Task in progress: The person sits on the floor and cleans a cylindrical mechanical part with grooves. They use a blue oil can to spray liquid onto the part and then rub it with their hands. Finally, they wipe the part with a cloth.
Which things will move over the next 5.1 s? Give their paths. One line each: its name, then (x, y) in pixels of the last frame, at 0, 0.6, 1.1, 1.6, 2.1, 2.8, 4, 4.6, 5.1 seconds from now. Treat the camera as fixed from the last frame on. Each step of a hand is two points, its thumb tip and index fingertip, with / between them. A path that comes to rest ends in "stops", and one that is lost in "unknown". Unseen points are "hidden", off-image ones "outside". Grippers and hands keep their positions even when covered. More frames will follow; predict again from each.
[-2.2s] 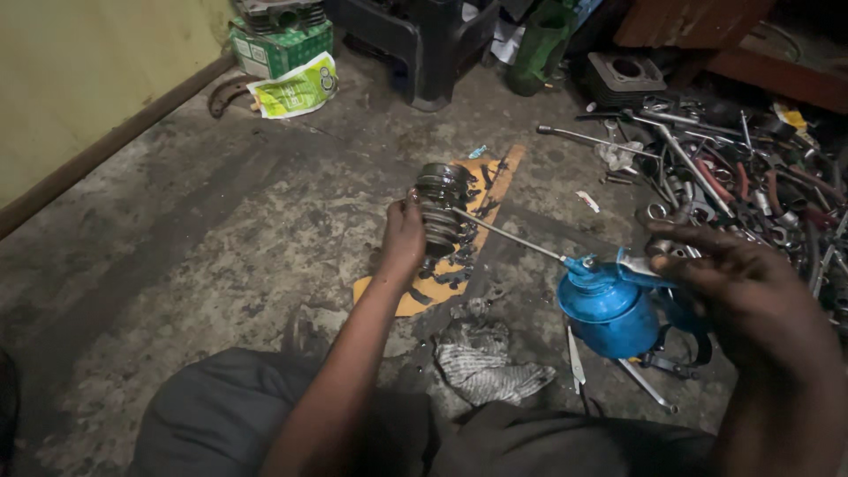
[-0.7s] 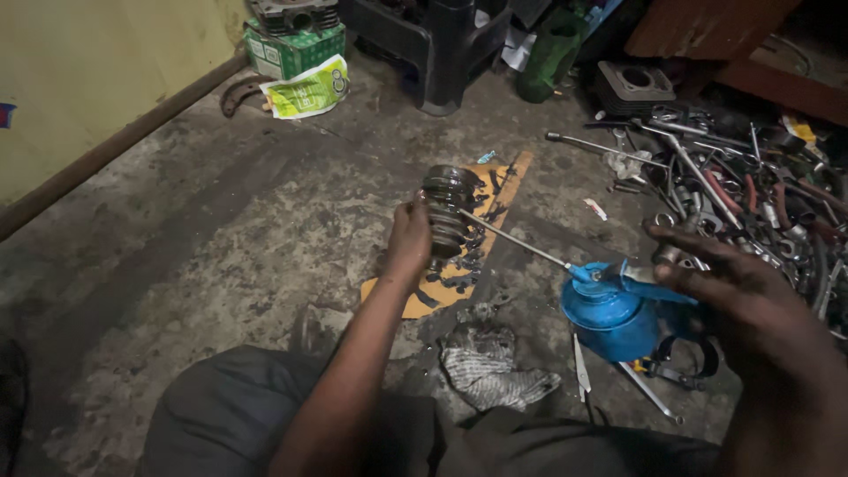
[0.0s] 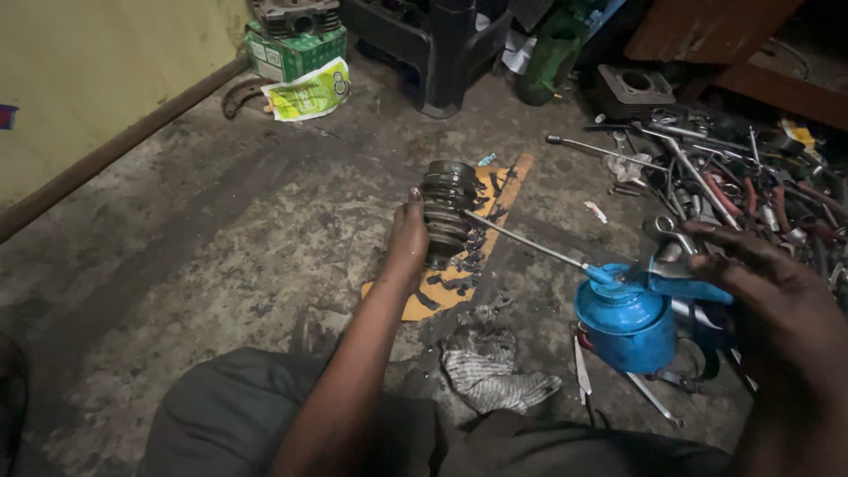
black ribbed rubber boot: (448, 211) (449, 211) (449, 211) (455, 211) (461, 214) (460, 215) (470, 221) (503, 233) (515, 242)
blue oil can with long spout: (627, 319) (627, 315) (628, 317) (646, 327) (644, 318) (633, 319) (538, 314) (552, 325) (552, 325)
left hand: (410, 189)/(429, 199) (409, 190)/(439, 201) (414, 186)/(451, 205) (418, 193)/(424, 199) (424, 193)/(424, 201) (426, 194)/(425, 204) (440, 200)/(473, 208) (498, 225)/(504, 222) (494, 225)/(504, 217)
right hand: (701, 264)/(694, 240) (710, 273)/(706, 235) (711, 272)/(698, 237) (723, 258)/(732, 253) (723, 260)/(722, 254) (705, 264)/(736, 254) (556, 304)/(575, 286) (540, 293)/(524, 239) (550, 290)/(533, 253)

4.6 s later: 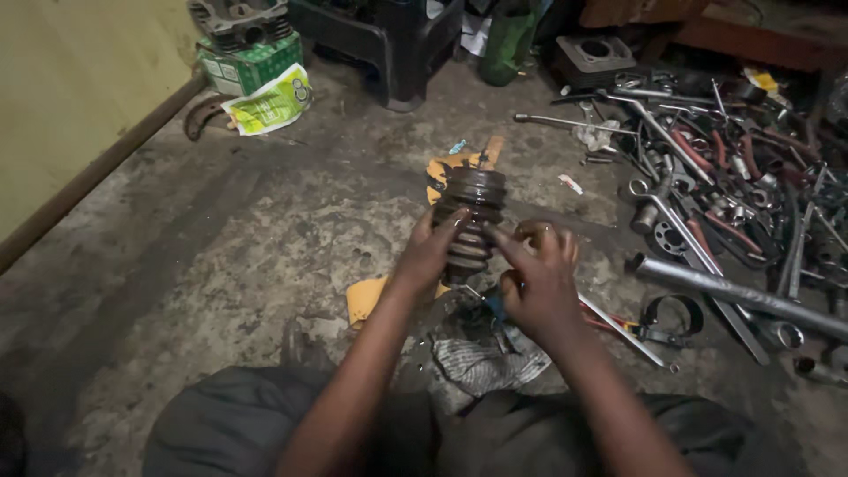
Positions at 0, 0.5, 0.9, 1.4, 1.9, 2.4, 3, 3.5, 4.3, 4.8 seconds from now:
black ribbed rubber boot: (469, 221) (483, 228) (482, 226) (470, 211) (484, 236) (478, 232) (488, 235) (486, 222) (491, 227) (492, 237)
left hand: (462, 214)/(469, 210) (460, 214)/(470, 205) (465, 229)/(463, 209) (444, 205)/(427, 183) (448, 210)/(469, 204) (450, 222)/(490, 227) (454, 212)/(481, 217) (482, 230)/(475, 200) (477, 229)/(492, 211) (470, 230)/(503, 223)
right hand: (511, 276)/(488, 224) (522, 271)/(499, 237) (500, 290)/(479, 239) (543, 272)/(509, 222) (540, 270)/(498, 237) (539, 268)/(504, 229) (550, 261)/(507, 233) (547, 263)/(504, 228) (553, 273)/(531, 228) (545, 275)/(516, 230)

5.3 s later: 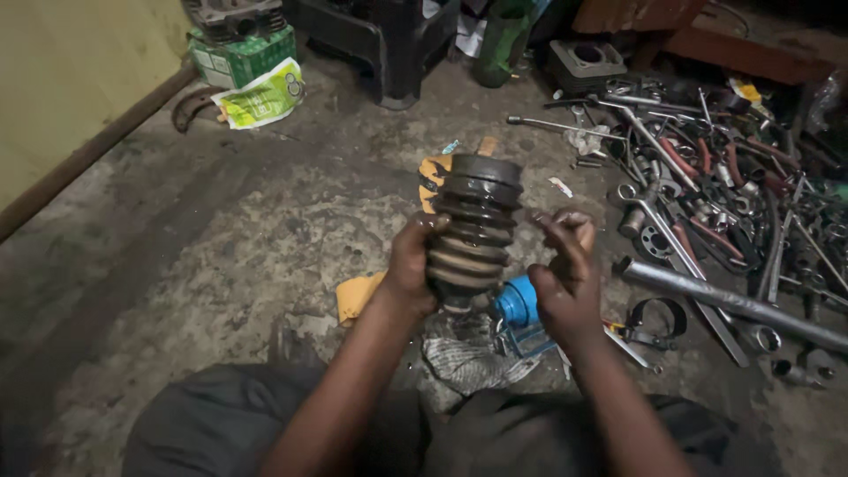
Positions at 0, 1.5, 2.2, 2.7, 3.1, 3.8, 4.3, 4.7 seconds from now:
black ribbed rubber boot: (473, 227) (466, 212) (424, 204) (414, 208) (397, 198) stops
left hand: (439, 216)/(489, 221) (439, 200)/(470, 200) (416, 205)/(400, 190) (394, 206)/(384, 188) (374, 201)/(353, 181) (387, 206)/(354, 190) stops
right hand: (539, 272)/(533, 224) (528, 278)/(509, 223) (510, 325)/(529, 295) (480, 309)/(512, 290) (562, 259)/(558, 259) (587, 267)/(580, 257) (590, 282)/(582, 249) (596, 291)/(581, 252)

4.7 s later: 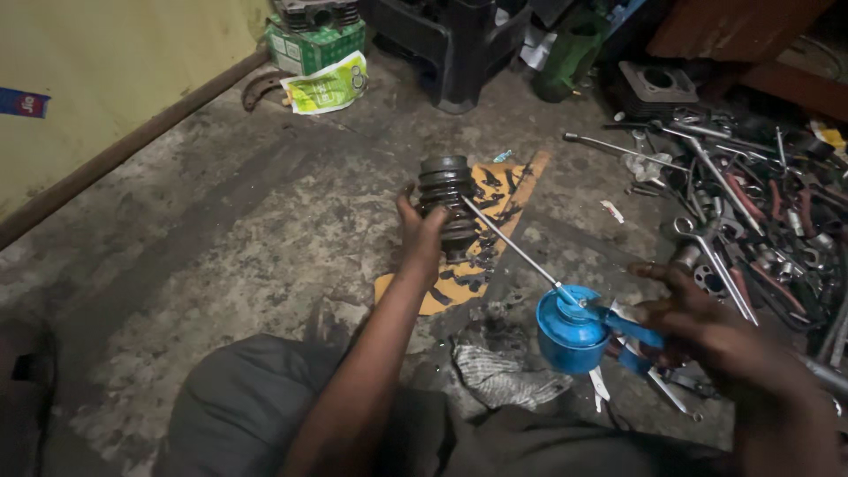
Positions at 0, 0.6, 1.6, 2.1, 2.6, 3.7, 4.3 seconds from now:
black ribbed rubber boot: (449, 204) (452, 205) (453, 206) (443, 194) (450, 198) (450, 204) (464, 218)
blue oil can with long spout: (574, 331) (574, 328) (572, 329) (579, 345) (582, 333) (584, 334) (596, 329)
left hand: (443, 207)/(412, 181) (448, 208)/(417, 181) (444, 209)/(421, 183) (434, 203)/(411, 183) (445, 201)/(414, 179) (443, 203)/(415, 181) (449, 207)/(429, 198)
right hand: (651, 320)/(637, 277) (684, 330)/(644, 277) (655, 322)/(636, 286) (675, 311)/(667, 279) (682, 317)/(669, 280) (677, 335)/(662, 284) (681, 321)/(678, 286)

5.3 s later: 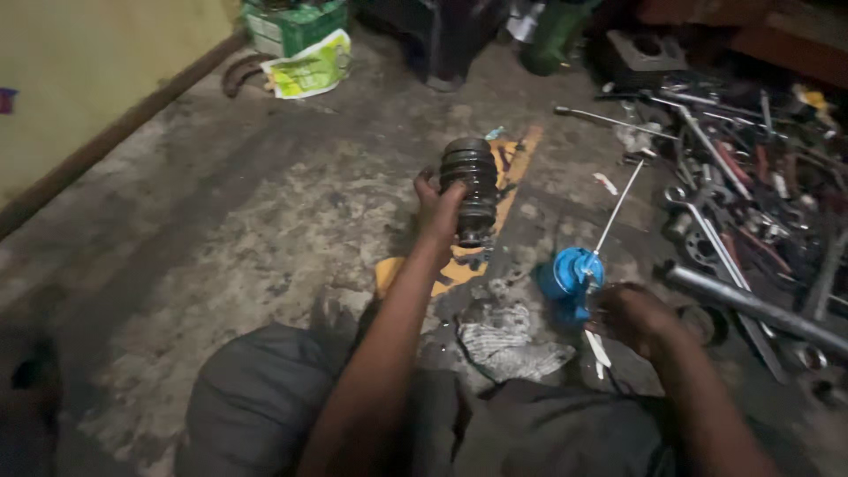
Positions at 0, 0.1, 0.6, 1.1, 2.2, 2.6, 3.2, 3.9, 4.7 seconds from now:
black ribbed rubber boot: (470, 191) (475, 199) (514, 216) (523, 205) (538, 208) (538, 213) (546, 216) (537, 210) (541, 219)
blue oil can with long spout: (571, 280) (597, 282) stops
left hand: (461, 184)/(430, 168) (465, 190)/(440, 173) (496, 203)/(484, 181) (499, 196)/(508, 188) (532, 202)/(526, 189) (514, 187)/(549, 199) (523, 198)/(547, 200) (500, 191)/(550, 198) (529, 198)/(550, 203)
right hand: (604, 296)/(602, 288) (605, 285)/(614, 248) (549, 270)/(519, 224) (576, 268)/(553, 215) (579, 273)/(546, 233) (589, 267)/(556, 231) (597, 273)/(570, 240) (587, 271)/(575, 233) (587, 275)/(571, 225)

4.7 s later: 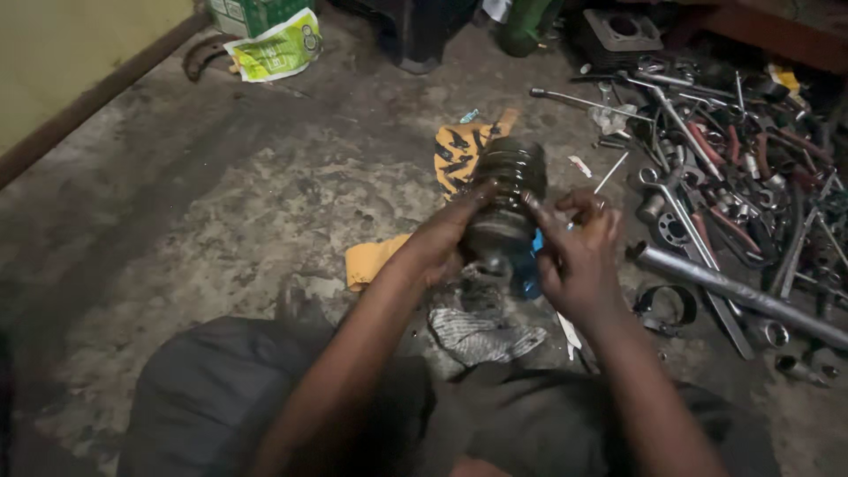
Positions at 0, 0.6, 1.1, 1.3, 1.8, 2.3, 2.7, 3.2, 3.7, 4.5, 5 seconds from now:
black ribbed rubber boot: (504, 203) (520, 215) (526, 229) (530, 229) (530, 225) (507, 212) (486, 197) (481, 195) (495, 205) (504, 217) (492, 212)
left hand: (490, 182)/(514, 187) (513, 230)/(501, 186) (512, 233)/(510, 205) (498, 229)/(502, 205) (509, 226)/(494, 197) (494, 213)/(494, 201) (495, 191)/(496, 180) (487, 196)/(478, 181) (505, 219)/(471, 181) (506, 231)/(481, 194) (498, 229)/(469, 194)
right hand: (552, 258)/(534, 208) (545, 232)/(562, 186) (534, 246)/(559, 198) (539, 243)/(559, 195) (531, 241)/(558, 192) (556, 236)/(570, 200) (507, 247)/(508, 208) (501, 257)/(509, 203) (529, 278)/(530, 243) (511, 275)/(522, 255) (502, 276)/(512, 267)

